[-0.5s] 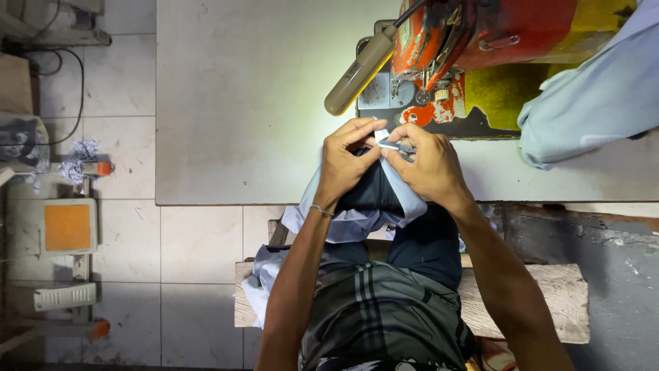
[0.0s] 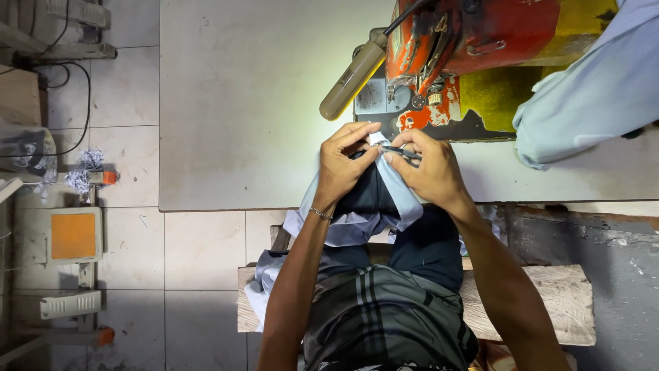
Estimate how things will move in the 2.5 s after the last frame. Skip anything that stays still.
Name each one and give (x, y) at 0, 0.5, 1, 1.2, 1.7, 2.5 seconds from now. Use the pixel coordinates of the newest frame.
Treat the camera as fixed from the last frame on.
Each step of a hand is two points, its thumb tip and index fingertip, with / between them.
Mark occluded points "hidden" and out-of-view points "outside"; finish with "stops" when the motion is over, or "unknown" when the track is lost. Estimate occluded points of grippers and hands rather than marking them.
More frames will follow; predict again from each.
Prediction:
black thread snips: (402, 153) (398, 150) (396, 150) (395, 152) (410, 150) (476, 115)
left hand: (381, 149)/(376, 123) (378, 149)/(375, 123) (379, 149)/(376, 121) (378, 150)/(376, 123) (381, 148)/(376, 121) (378, 133)/(379, 116)
right hand: (391, 157)/(393, 145) (387, 151)/(389, 142) (384, 151)/(386, 143) (385, 152)/(389, 146) (381, 151)/(392, 134) (379, 169)/(388, 167)

